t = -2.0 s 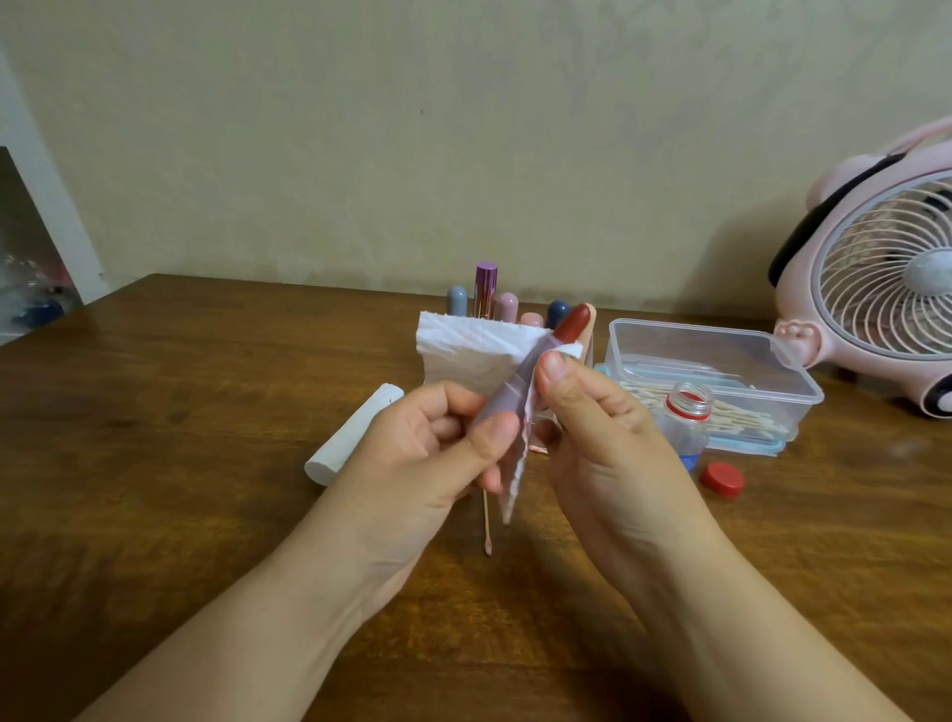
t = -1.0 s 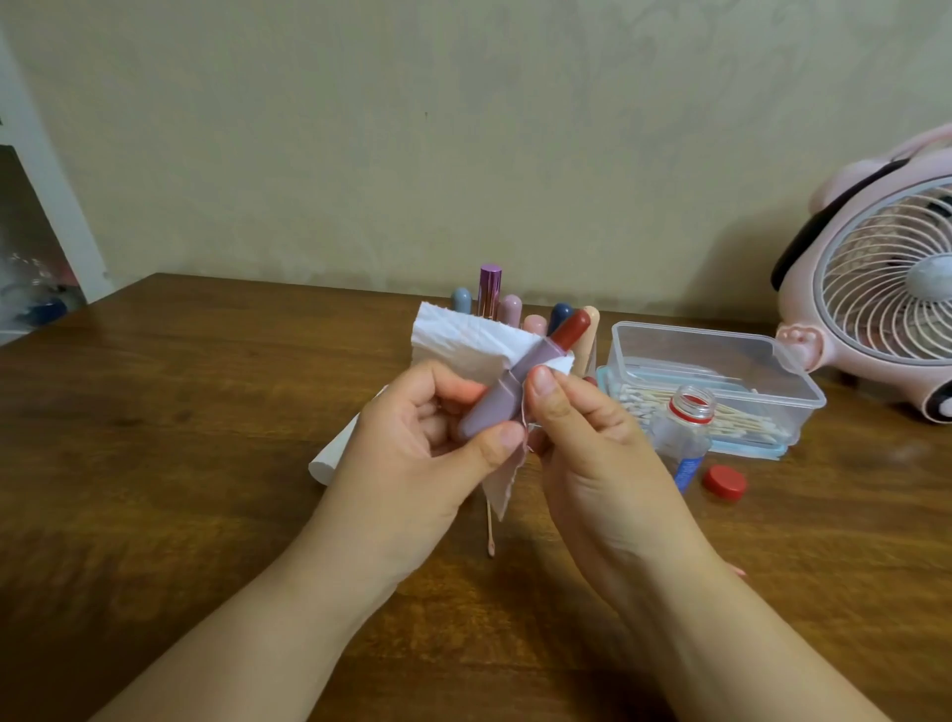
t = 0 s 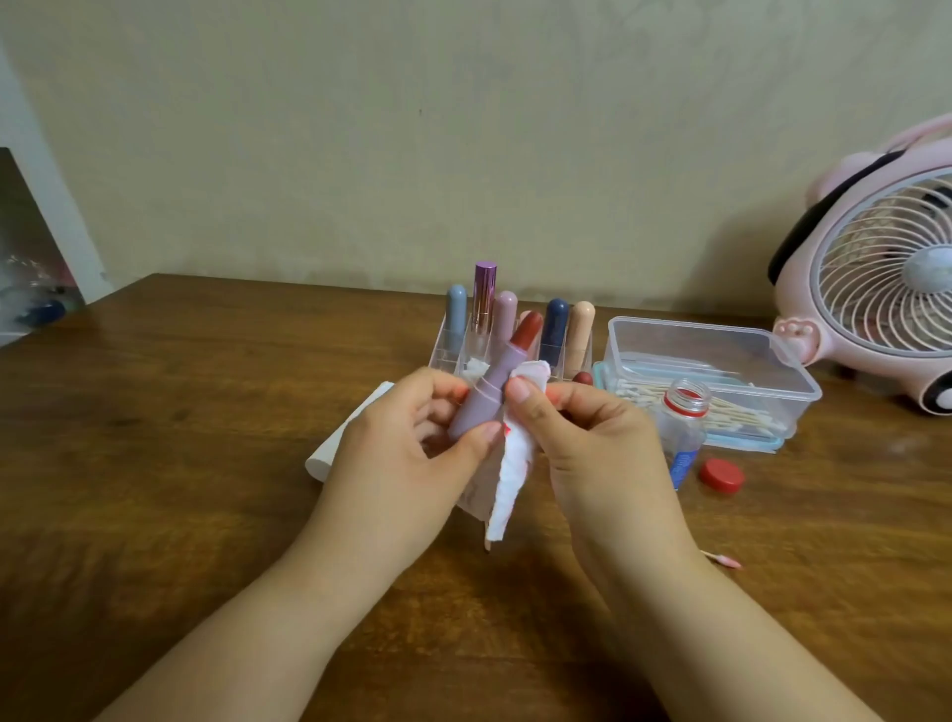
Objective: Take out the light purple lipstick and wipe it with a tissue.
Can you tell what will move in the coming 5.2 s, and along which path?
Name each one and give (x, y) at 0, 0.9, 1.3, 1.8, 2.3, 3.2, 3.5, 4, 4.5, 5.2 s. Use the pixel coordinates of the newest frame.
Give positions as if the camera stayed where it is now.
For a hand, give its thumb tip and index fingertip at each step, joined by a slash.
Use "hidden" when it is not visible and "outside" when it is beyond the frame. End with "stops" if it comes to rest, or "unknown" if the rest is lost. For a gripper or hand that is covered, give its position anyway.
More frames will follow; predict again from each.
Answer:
light purple lipstick: (495, 381) (438, 410) stops
light purple lipstick cap: hidden (463, 463) (463, 463) (466, 464) (482, 455) (492, 424) (491, 430) (494, 438) (495, 433) (426, 453)
stained white tissue: (509, 454) (554, 485) (551, 489) (549, 490) (556, 498) (554, 506) (547, 500) (552, 495) (558, 493) (524, 431)
left hand: (501, 426)/(491, 400) (446, 432)/(441, 438) (448, 436)/(444, 423) (450, 435)/(452, 432) (492, 426)/(481, 440) (502, 419)/(515, 412) (483, 388)/(501, 411) (496, 404)/(502, 427) (503, 431)/(502, 414) (438, 461)/(456, 444)
right hand: (509, 383)/(498, 417) (517, 417)/(526, 432) (517, 419)/(510, 421) (518, 419)/(509, 415) (517, 417)/(530, 417) (513, 438)/(509, 462) (508, 426)/(508, 446) (512, 426)/(508, 435) (514, 425)/(510, 432) (525, 425)/(506, 409)

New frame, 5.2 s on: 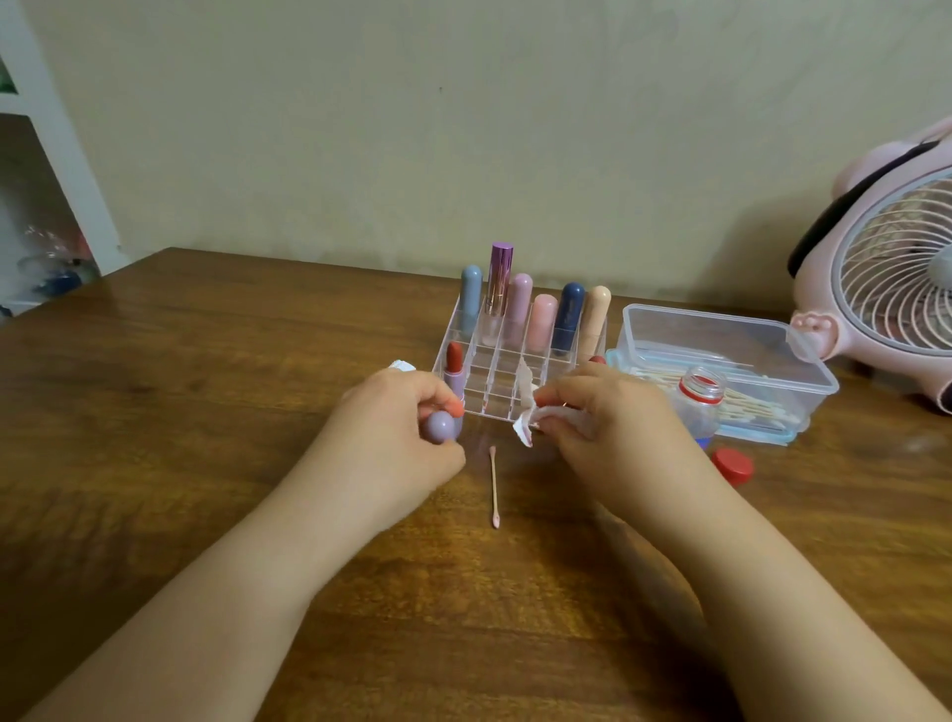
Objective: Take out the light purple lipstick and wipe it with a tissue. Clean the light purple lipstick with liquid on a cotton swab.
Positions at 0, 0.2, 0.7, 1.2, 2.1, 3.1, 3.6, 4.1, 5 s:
light purple lipstick: (454, 387) (454, 387) (454, 387) (454, 387) (454, 387) (477, 335) (487, 347) (512, 355) (524, 355)
light purple lipstick cap: (440, 427) (435, 443) (434, 446) (433, 444) (434, 436) (463, 521) stops
stained white tissue: (535, 412) (528, 426) (528, 432) (564, 401) (561, 505) (577, 490) stops
wooden cotton swab: (494, 487) (494, 487) (494, 487) (484, 493) (520, 400) (608, 303) (606, 300) (614, 298) (624, 298)
left hand: (450, 438)/(469, 421) (438, 432)/(440, 422) (453, 451)/(442, 425) (440, 436)/(422, 416) (481, 417)/(442, 374) (482, 356)/(492, 332) (516, 375)/(525, 372) (521, 388)/(539, 396) (531, 374)/(565, 394)
right hand: (537, 406)/(519, 390) (537, 420)/(541, 414) (513, 440)/(495, 426) (496, 503)/(474, 504) (517, 383)/(512, 377) (610, 318)/(580, 301) (602, 319)/(574, 298) (611, 312)/(583, 298) (619, 307)/(587, 310)

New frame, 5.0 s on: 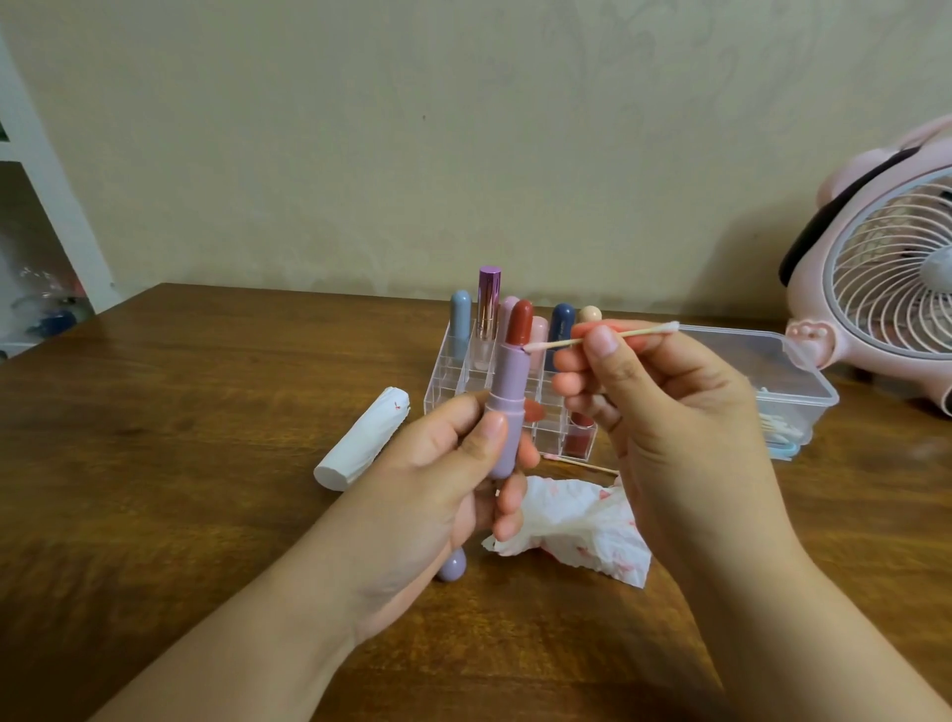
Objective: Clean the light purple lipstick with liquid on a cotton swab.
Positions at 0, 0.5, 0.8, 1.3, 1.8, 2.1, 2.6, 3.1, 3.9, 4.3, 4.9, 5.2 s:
left hand: (518, 408)/(554, 427) (529, 426)/(536, 437) (519, 424)/(533, 428) (526, 420)/(536, 424) (516, 397)/(537, 426) (521, 427)/(530, 436) (519, 425)/(532, 430) (519, 425)/(528, 437) (515, 398)/(558, 429) (503, 412)/(539, 433) (521, 425)/(529, 438) (518, 425)/(535, 433)

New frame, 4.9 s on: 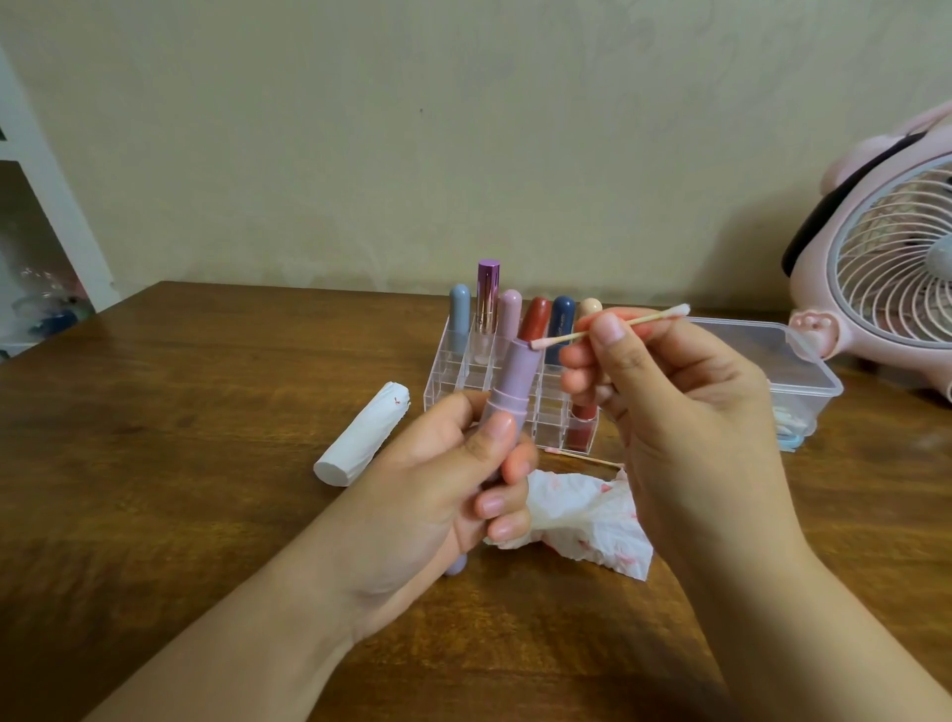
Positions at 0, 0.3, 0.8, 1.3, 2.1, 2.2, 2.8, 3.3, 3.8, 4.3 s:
wooden cotton swab: (608, 327) (616, 325) (604, 331) (571, 344) (577, 349) stops
left hand: (520, 417)/(528, 430) (516, 417)/(534, 425) (503, 403)/(563, 423) (519, 418)/(542, 421) (523, 424)/(552, 433) (523, 425)/(551, 433) (508, 410)/(572, 427) (526, 426)/(544, 429) (534, 426)/(537, 439) (524, 421)/(550, 430)
right hand: (604, 323)/(571, 333) (611, 321)/(578, 329) (589, 333)/(575, 338) (569, 339)/(590, 370) (568, 334)/(603, 369) (574, 334)/(612, 370) (590, 341)/(611, 364) (584, 341)/(606, 375) (584, 345)/(602, 373) (577, 335)/(620, 373)

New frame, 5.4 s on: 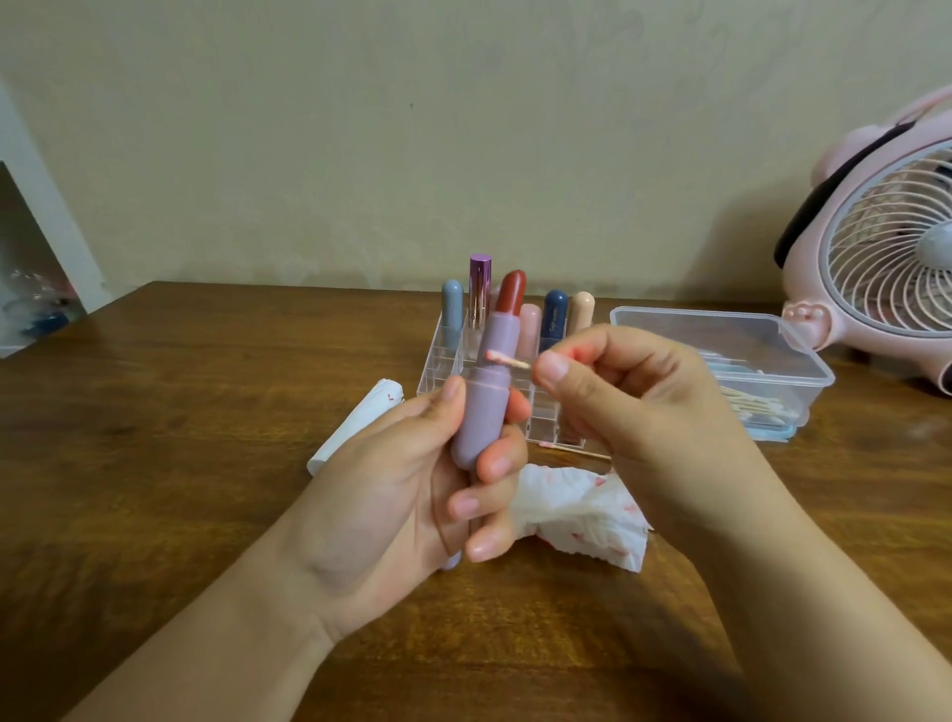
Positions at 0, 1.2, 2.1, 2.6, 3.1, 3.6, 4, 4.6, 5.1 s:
wooden cotton swab: (528, 366) (532, 359) (552, 336) (527, 365) (525, 376) (524, 373) (539, 367) (541, 366) (560, 339)
left hand: (477, 375)/(536, 408) (477, 375)/(536, 413) (485, 386)/(543, 419) (481, 385)/(535, 407) (478, 383)/(536, 405) (501, 386)/(545, 393) (492, 387)/(533, 399) (487, 399)/(537, 406) (498, 400)/(521, 402)
right hand: (529, 360)/(538, 391) (537, 357)/(553, 394) (558, 340)/(580, 379) (535, 368)/(553, 395) (534, 376)/(544, 400) (526, 372)/(532, 399) (543, 376)/(532, 390) (553, 368)/(534, 377) (567, 353)/(548, 355)

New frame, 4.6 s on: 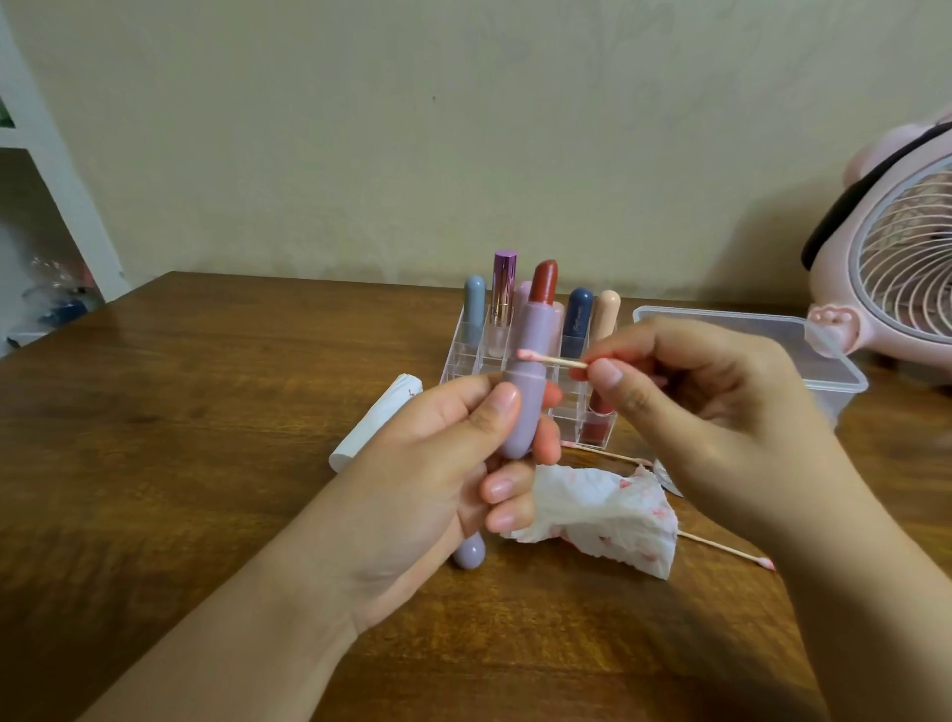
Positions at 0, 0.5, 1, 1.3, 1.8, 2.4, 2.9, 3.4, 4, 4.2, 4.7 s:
wooden cotton swab: (582, 365) (602, 337) (603, 334) (602, 337) (578, 366) (593, 348) (598, 340) (580, 363) (577, 365) (595, 337) (597, 337)
left hand: (524, 397)/(574, 405) (537, 398)/(556, 401) (539, 400)/(551, 410) (537, 402)/(541, 402) (538, 373)/(553, 386) (523, 386)/(556, 423) (520, 388)/(576, 415) (525, 392)/(550, 399) (534, 384)/(556, 391) (536, 387)/(551, 418) (526, 398)/(539, 392)
right hand: (595, 367)/(573, 376) (608, 351)/(588, 354) (612, 350)/(592, 352) (606, 351)/(589, 360) (594, 373)/(568, 383) (594, 351)/(579, 360) (600, 350)/(586, 359) (592, 366)/(565, 380) (591, 369)/(564, 384) (610, 350)/(582, 350) (611, 349)/(586, 358)

